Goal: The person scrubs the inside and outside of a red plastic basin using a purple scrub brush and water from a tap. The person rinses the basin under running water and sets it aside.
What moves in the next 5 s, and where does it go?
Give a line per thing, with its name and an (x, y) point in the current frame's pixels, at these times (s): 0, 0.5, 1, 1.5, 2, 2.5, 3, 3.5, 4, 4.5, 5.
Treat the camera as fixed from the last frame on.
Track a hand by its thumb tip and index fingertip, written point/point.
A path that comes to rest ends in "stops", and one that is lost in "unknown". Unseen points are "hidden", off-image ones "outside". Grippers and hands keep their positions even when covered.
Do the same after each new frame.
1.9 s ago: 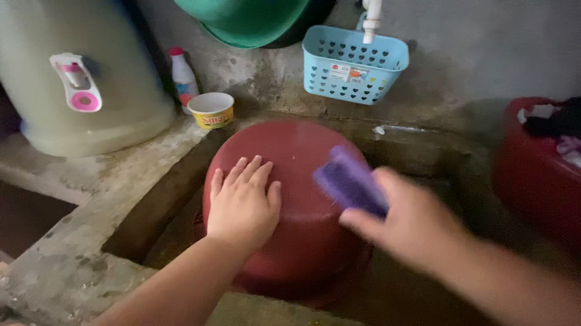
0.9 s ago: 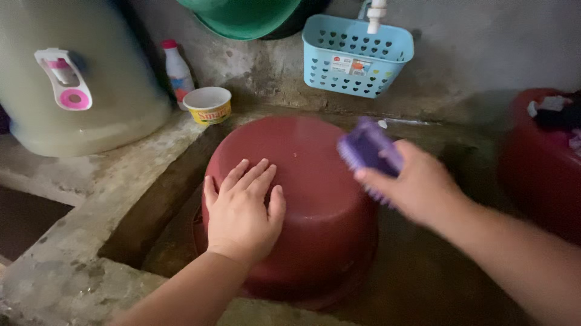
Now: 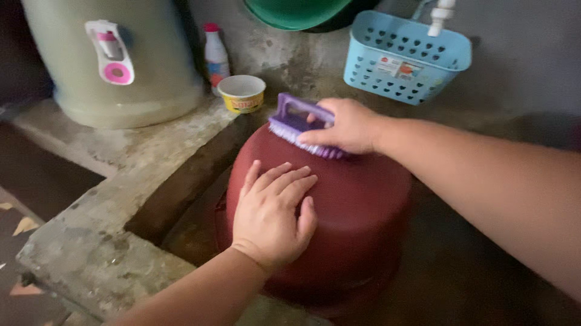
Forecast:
red plastic basin: (316, 213) (318, 220) (318, 221) (315, 214) (314, 214) (314, 212) (313, 216) (316, 215) (314, 214) (305, 206) (308, 211)
purple scrub brush: (306, 127) (262, 136) (282, 136) (322, 149) (350, 183) (355, 217) (369, 238) (378, 246) (459, 206) (447, 275) (460, 286)
left hand: (308, 202)/(313, 179) (308, 201)/(313, 186) (306, 201)/(310, 188) (300, 202)/(271, 154) (297, 204)/(277, 160) (290, 203)/(295, 181) (294, 204)/(294, 181) (296, 205)/(296, 181) (243, 178)/(227, 164) (212, 189)/(209, 196) (213, 198)/(221, 219)
right hand: (306, 142)/(317, 123) (271, 157)/(276, 128) (289, 158)/(297, 125) (323, 172)/(338, 145) (344, 208)/(361, 177) (351, 251)/(373, 218) (361, 268)/(383, 231) (371, 276)/(391, 230) (453, 194)/(446, 211) (454, 266)/(450, 280) (462, 299)/(476, 288)

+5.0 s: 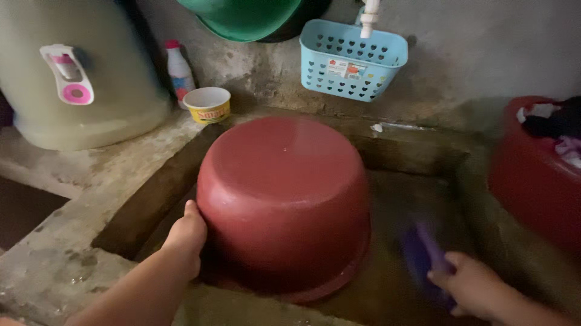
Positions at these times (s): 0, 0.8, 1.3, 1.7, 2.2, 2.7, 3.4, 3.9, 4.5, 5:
red plastic basin: (284, 206) (311, 198) (324, 203) (326, 206) (326, 207) (324, 206) (326, 207) (328, 207) (353, 168) (337, 174)
purple scrub brush: (427, 261) (445, 268) stops
left hand: (190, 202)/(201, 223) (214, 189)/(233, 223) (234, 201)/(242, 225) (238, 207)/(237, 234) (237, 207)/(238, 232) (233, 202)/(234, 224) (240, 198)/(244, 226) (240, 188)/(250, 216) (244, 133)/(261, 150) (220, 144)/(232, 166)
right hand: (430, 272)/(444, 262) (366, 79)/(390, 53) outside outside outside/(372, 4) (398, 17)/(376, 32) (298, 161)/(307, 130) (384, 156)/(393, 172) (430, 186)/(448, 165) (438, 165)/(428, 158)

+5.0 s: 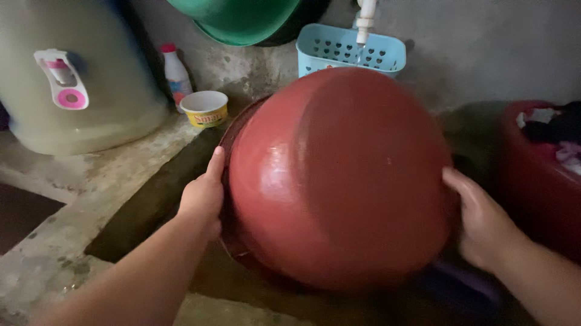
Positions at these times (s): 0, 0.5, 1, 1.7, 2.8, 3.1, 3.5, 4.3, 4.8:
red plastic basin: (338, 179) (313, 172) (322, 167) (302, 176) (315, 175) (315, 182) (294, 183) (288, 147) (283, 150)
left hand: (218, 150)/(231, 171) (199, 136)/(212, 137) (202, 132)/(223, 149) (193, 110)/(206, 125) (194, 152)/(209, 166) (192, 153)/(209, 166) (171, 173)/(190, 185) (186, 109)/(198, 124) (156, 143)/(184, 156)
right hand: (441, 170)/(430, 162) (415, 117)/(409, 138) (441, 103)/(410, 131) (404, 96)/(398, 123) (329, 51)/(328, 61) (283, 92)/(268, 86) (378, 121)/(373, 153) (359, 41)/(353, 46) (391, 84)/(371, 115)

